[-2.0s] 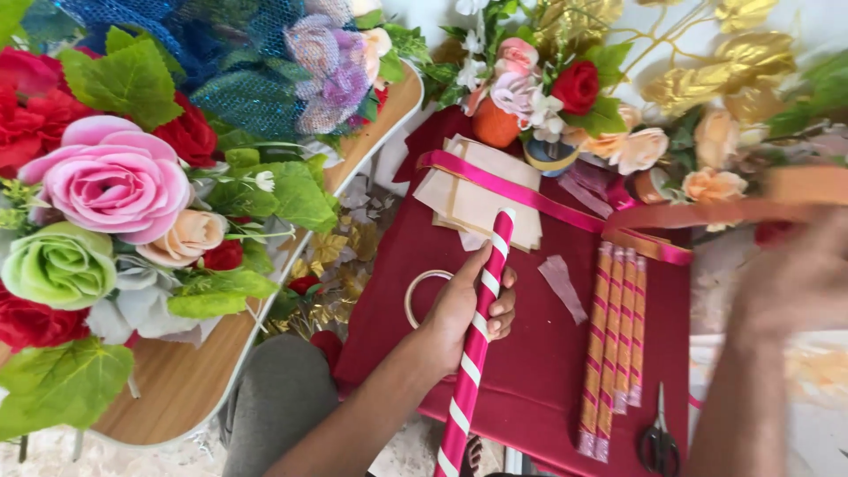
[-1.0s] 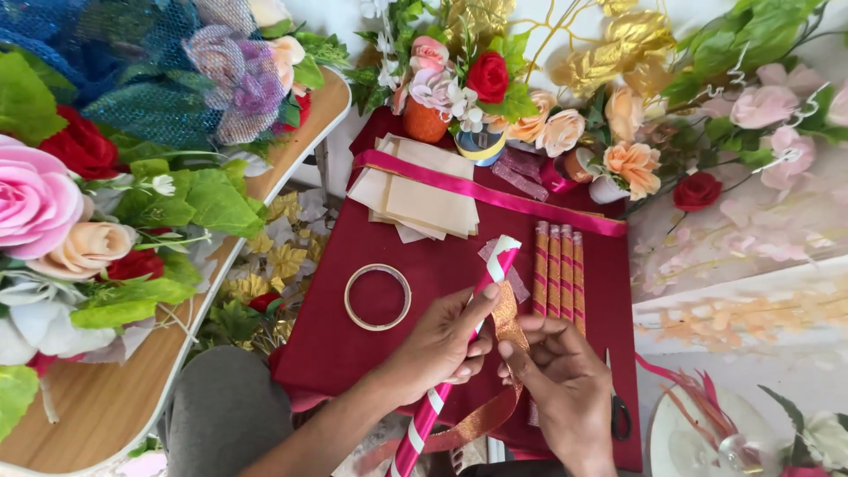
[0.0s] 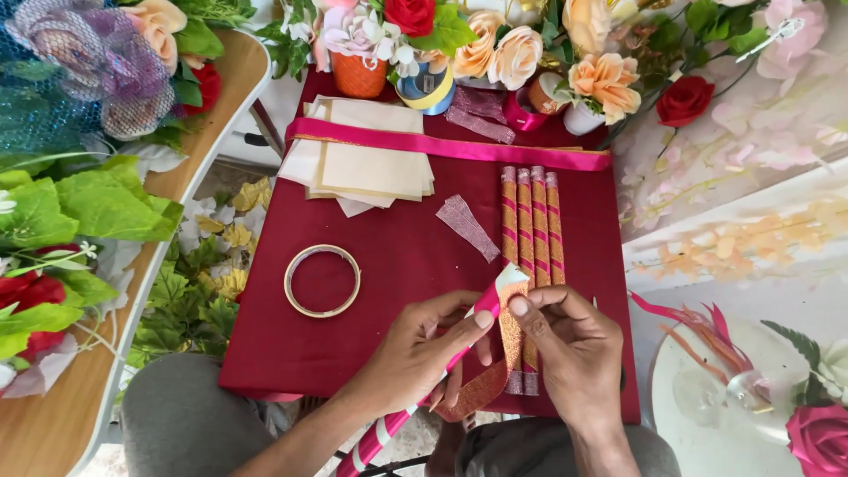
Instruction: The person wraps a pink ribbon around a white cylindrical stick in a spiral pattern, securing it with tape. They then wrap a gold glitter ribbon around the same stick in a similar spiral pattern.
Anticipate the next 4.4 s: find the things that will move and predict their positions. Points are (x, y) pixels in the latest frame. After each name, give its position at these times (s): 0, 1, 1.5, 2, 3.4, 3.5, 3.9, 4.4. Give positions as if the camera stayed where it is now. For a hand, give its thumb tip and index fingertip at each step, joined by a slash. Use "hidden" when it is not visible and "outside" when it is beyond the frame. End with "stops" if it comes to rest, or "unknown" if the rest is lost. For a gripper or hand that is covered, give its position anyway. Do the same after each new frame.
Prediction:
pink and white spiral-wrapped stick: (431, 384) (413, 387) (413, 389) (416, 391) (412, 389) (413, 388) (406, 386) (422, 379)
gold glitter ribbon: (506, 364) (497, 365) (498, 367) (498, 365) (494, 364) stops
left hand: (492, 320)/(509, 313) (489, 319)/(495, 336) (490, 321)/(501, 323) (491, 317)/(491, 346) (490, 318)/(503, 302) (489, 316)/(502, 305) (481, 310)/(493, 324) (474, 337)/(476, 327)
right hand: (517, 309)/(521, 300) (504, 316)/(508, 314) (505, 315)/(512, 315) (503, 314)/(506, 274) (502, 312)/(506, 314) (502, 312)/(506, 316) (494, 311)/(497, 316) outside

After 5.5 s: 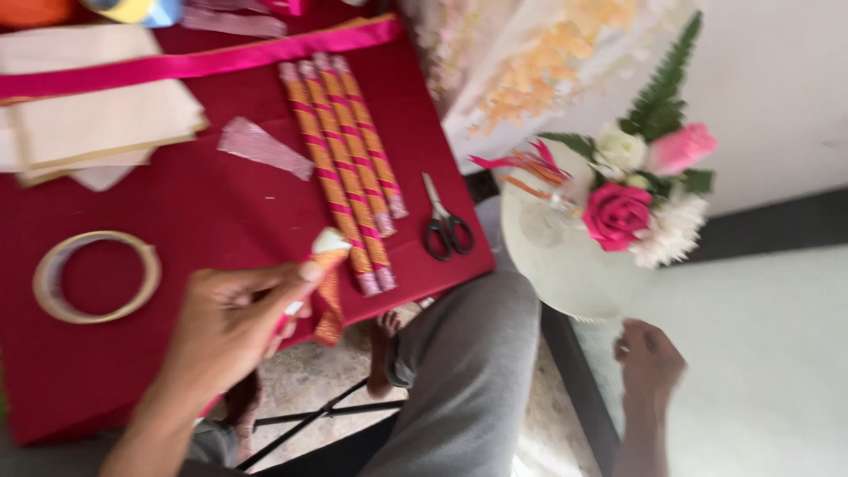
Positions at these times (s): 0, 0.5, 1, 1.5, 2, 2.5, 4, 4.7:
pink and white spiral-wrapped stick: (265, 338) (224, 361) (206, 367) (208, 368) (220, 364) (220, 356) (242, 325) (258, 322)
gold glitter ribbon: (330, 302) (313, 331) (290, 338) (294, 338) (308, 331) (299, 328) (316, 267) (345, 259)
small piece of tape: hidden (394, 276) (323, 263) (326, 263) (340, 257) (322, 249) hidden hidden
left hand: (312, 280)/(323, 264) (328, 291)/(336, 291) (333, 285)/(251, 346) (333, 283)/(245, 339) (324, 280)/(338, 294) (307, 271)/(326, 266) (245, 215)/(271, 228) (257, 223)/(300, 285)
right hand: (629, 330)/(624, 324) (408, 276)/(413, 278) (335, 274)/(344, 275) (330, 279)/(338, 267) (339, 263)/(339, 264) (325, 257)/(318, 246) (282, 233)/(291, 226) (309, 222)/(324, 225)

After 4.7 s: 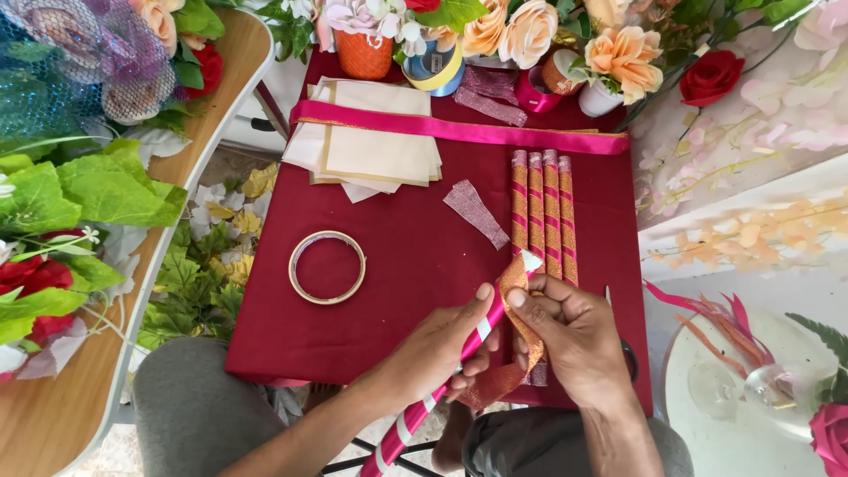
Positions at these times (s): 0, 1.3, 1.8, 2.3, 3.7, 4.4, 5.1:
pink and white spiral-wrapped stick: (448, 372) (443, 365) (448, 367) (453, 366) (454, 356) (462, 358) (453, 349)
left hand: (487, 290)/(487, 353) (476, 258)/(458, 332) (478, 265)/(461, 335) (487, 271)/(466, 345) (487, 259)/(471, 326) (494, 267)/(487, 343) (482, 259)/(465, 327)
right hand: (511, 298)/(520, 304) (498, 300)/(501, 314) (496, 302)/(502, 316) (500, 307)/(486, 308) (506, 289)/(510, 309) (511, 296)/(496, 298) (505, 301)/(507, 318)

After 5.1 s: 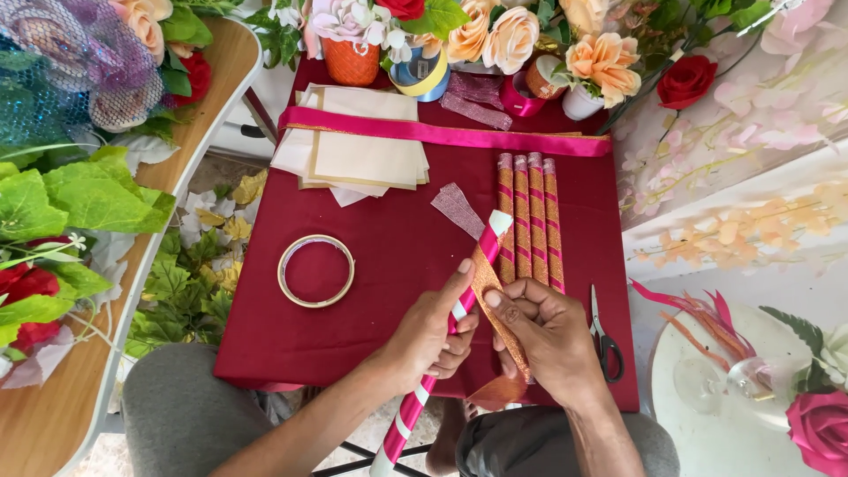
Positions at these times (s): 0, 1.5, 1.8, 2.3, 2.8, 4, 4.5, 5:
pink and white spiral-wrapped stick: (440, 348) (455, 341) (452, 343) (446, 338) (449, 345) (452, 332) (452, 333) (452, 340)
left hand: (467, 260)/(452, 327) (479, 276)/(475, 345) (483, 281)/(461, 343) (470, 265)/(454, 330) (470, 264)/(456, 332) (471, 269)/(457, 333) (470, 261)/(454, 328) (470, 270)/(453, 334)
right hand: (491, 301)/(493, 317) (496, 300)/(487, 304) (492, 300)/(482, 303) (492, 299)/(488, 312) (489, 300)/(493, 314) (489, 304)/(486, 302) (490, 300)/(493, 320) (487, 306)/(491, 305)

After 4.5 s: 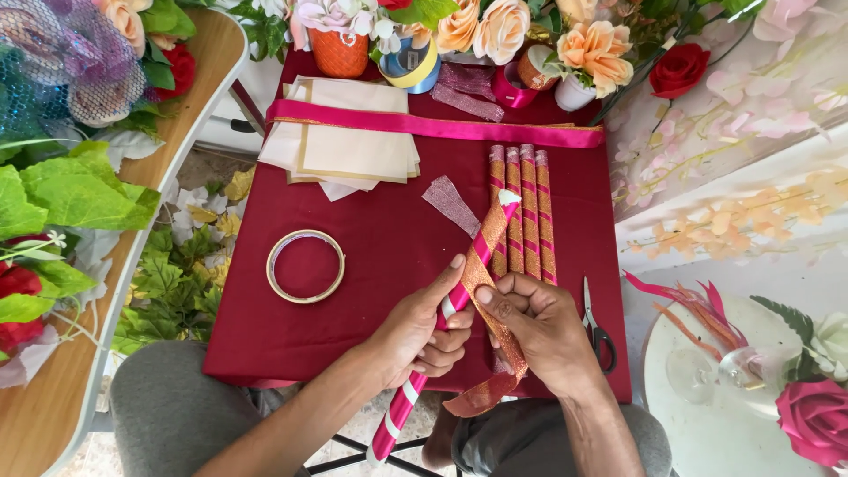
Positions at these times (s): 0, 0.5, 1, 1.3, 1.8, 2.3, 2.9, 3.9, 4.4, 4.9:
pink and white spiral-wrapped stick: (443, 327) (442, 335) (460, 319) (456, 320) (446, 316) (451, 319) (454, 325) (451, 308) (453, 316) (462, 316)
gold glitter ribbon: (496, 325) (494, 327) (498, 319) (496, 317) (489, 312) (489, 313) (488, 315) (481, 303) stops
left hand: (460, 254)/(445, 322) (461, 263)/(444, 329) (467, 268)/(471, 342) (479, 277)/(454, 332) (460, 258)/(441, 321) (463, 261)/(452, 325) (469, 268)/(451, 335) (459, 256)/(444, 322) (461, 268)/(447, 332) (470, 265)/(466, 346)
right hand: (481, 294)/(484, 314) (478, 299)/(482, 298) (487, 297)/(471, 294) (487, 295)/(476, 290) (485, 293)/(483, 302) (485, 294)/(486, 304) (483, 301)/(472, 298) (483, 292)/(482, 312) (479, 301)/(488, 321) (485, 301)/(474, 308)

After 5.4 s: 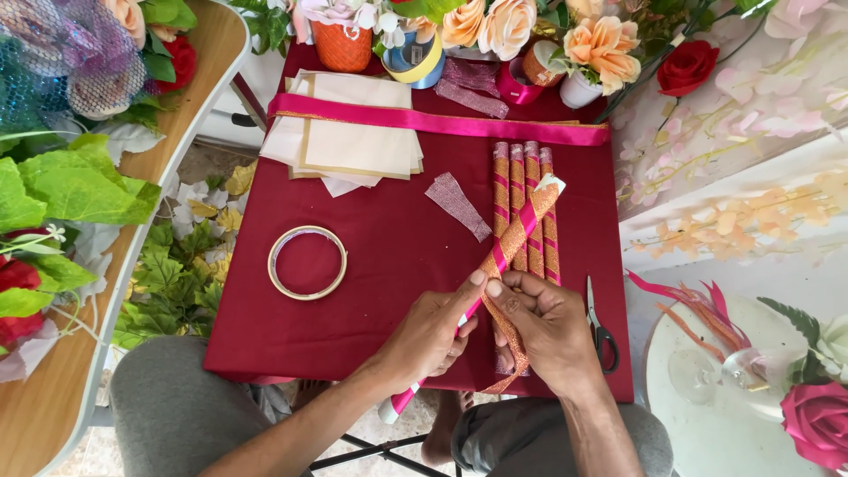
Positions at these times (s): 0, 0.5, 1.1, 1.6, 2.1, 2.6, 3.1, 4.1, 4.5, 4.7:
pink and white spiral-wrapped stick: (472, 299) (464, 293) (468, 301) (483, 291) (475, 288) (471, 286) (474, 293) (483, 284) (472, 272) (474, 275)
gold glitter ribbon: (492, 302) (482, 290) (482, 290) (493, 281) (487, 279) (482, 277) (483, 278) (492, 269) (480, 272) (481, 272)
left hand: (481, 273)/(456, 332) (467, 255)/(448, 322) (468, 267)/(450, 330) (474, 270)/(466, 341) (473, 267)/(452, 332) (466, 258)/(450, 326) (469, 265)/(450, 332) (477, 270)/(454, 334) (461, 251)/(447, 318) (464, 253)/(449, 321)

